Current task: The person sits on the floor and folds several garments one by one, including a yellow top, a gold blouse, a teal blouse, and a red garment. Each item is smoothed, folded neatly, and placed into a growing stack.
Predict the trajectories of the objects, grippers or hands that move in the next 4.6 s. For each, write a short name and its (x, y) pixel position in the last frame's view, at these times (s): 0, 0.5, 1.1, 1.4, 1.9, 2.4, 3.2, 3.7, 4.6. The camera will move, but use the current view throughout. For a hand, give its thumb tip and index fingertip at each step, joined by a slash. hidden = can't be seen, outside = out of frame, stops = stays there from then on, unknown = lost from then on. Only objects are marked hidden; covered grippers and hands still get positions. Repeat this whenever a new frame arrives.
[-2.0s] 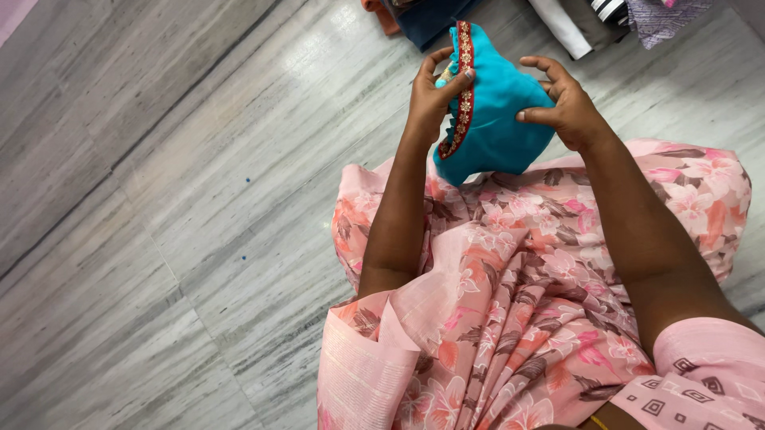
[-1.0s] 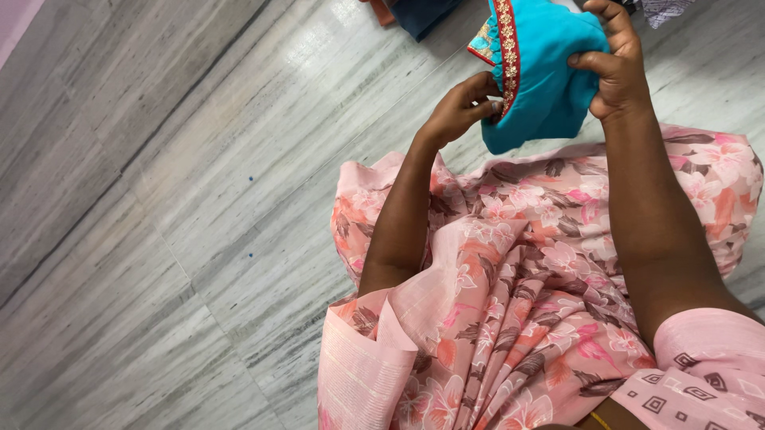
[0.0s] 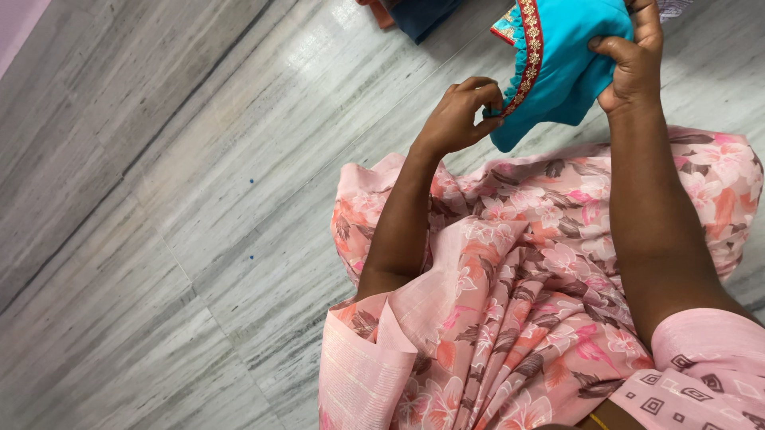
teal blouse with red embroidered trim: (562, 62) (533, 71) (513, 102) (485, 95) (505, 100) (465, 73) (506, 77) (515, 76) (480, 103)
left hand: (502, 123)/(496, 108) (514, 110)/(502, 61) (493, 115)/(496, 76) (476, 92)/(462, 72) (496, 93)/(486, 78) (470, 78)/(444, 64) (486, 80)/(440, 44) (488, 99)/(481, 55) (448, 73)/(458, 73)
right hand: (594, 51)/outside (546, 68)/(570, 22) (527, 76)/(528, 54) (523, 80)/(529, 46) (534, 59)/(531, 60) (480, 107)/(482, 82) (528, 72)/(534, 47) (542, 68)/(534, 42) (490, 114)/(498, 91)

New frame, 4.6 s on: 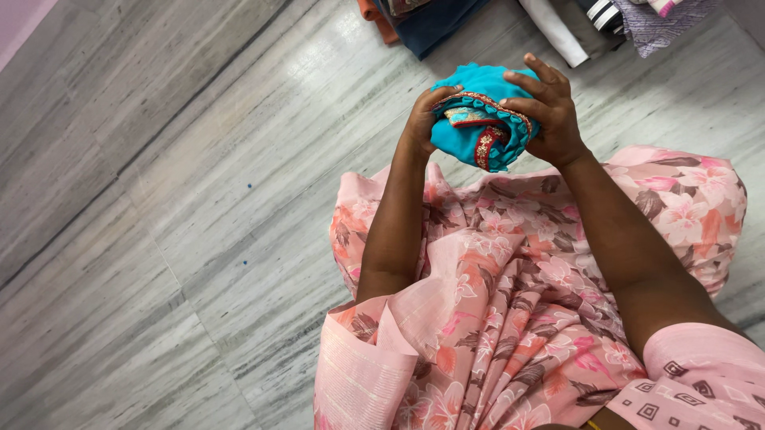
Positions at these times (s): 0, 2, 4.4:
left hand: (454, 86)/(463, 87) (424, 52)/(412, 49) (389, 53)/(397, 55)

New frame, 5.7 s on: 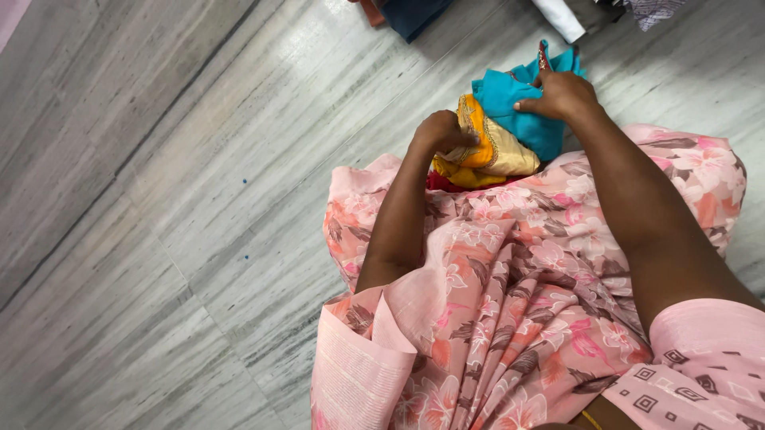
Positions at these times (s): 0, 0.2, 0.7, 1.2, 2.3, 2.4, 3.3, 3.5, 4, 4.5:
teal blouse with red embroidered trim: (526, 107) (527, 120) (586, 77) (535, 115) (576, 81) stops
red garment: (441, 183) (441, 183) (441, 183) (441, 183) (477, 102) (475, 101) (473, 102) (473, 102) (488, 97) (473, 97)
gold blouse with orange border: (493, 143) (492, 149) (518, 85) (490, 127) (506, 73) (514, 77) (520, 94) (535, 78) stops
left hand: (477, 143)/(453, 134) (477, 158)/(460, 142) (475, 122)/(469, 107) (454, 130)/(446, 123) (456, 62)/(454, 66) (445, 54)/(440, 63) (500, 198)/(485, 199) (501, 189)/(485, 192) (467, 100)/(463, 106) (490, 123)/(475, 88)
right hand: (517, 110)/(538, 85) (516, 116)/(532, 105) (622, 35)/(622, 38) (514, 99)/(516, 93) (500, 101)/(505, 84) (503, 103)/(503, 87) (521, 103)/(527, 84) (518, 111)/(522, 95) (511, 101)/(532, 86) (490, 123)/(482, 97)

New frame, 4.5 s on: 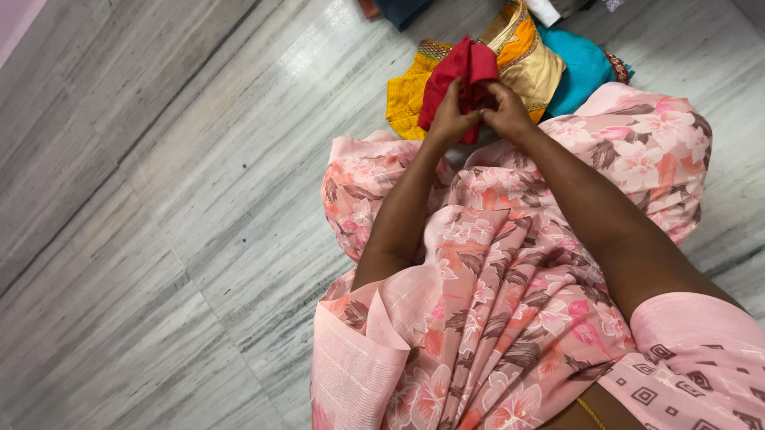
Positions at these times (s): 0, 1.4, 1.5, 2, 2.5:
red garment: (461, 84) (446, 90) (446, 89) (472, 91) (490, 80)
left hand: (480, 111)/(463, 73) (393, 73)/(401, 69) (392, 72)/(400, 69) (441, 100)/(453, 85) (452, 91)/(464, 78)
right hand: (480, 112)/(471, 83) (493, 120)/(505, 99) (491, 120)/(499, 91) (507, 83)/(513, 74) (523, 56)/(547, 23)

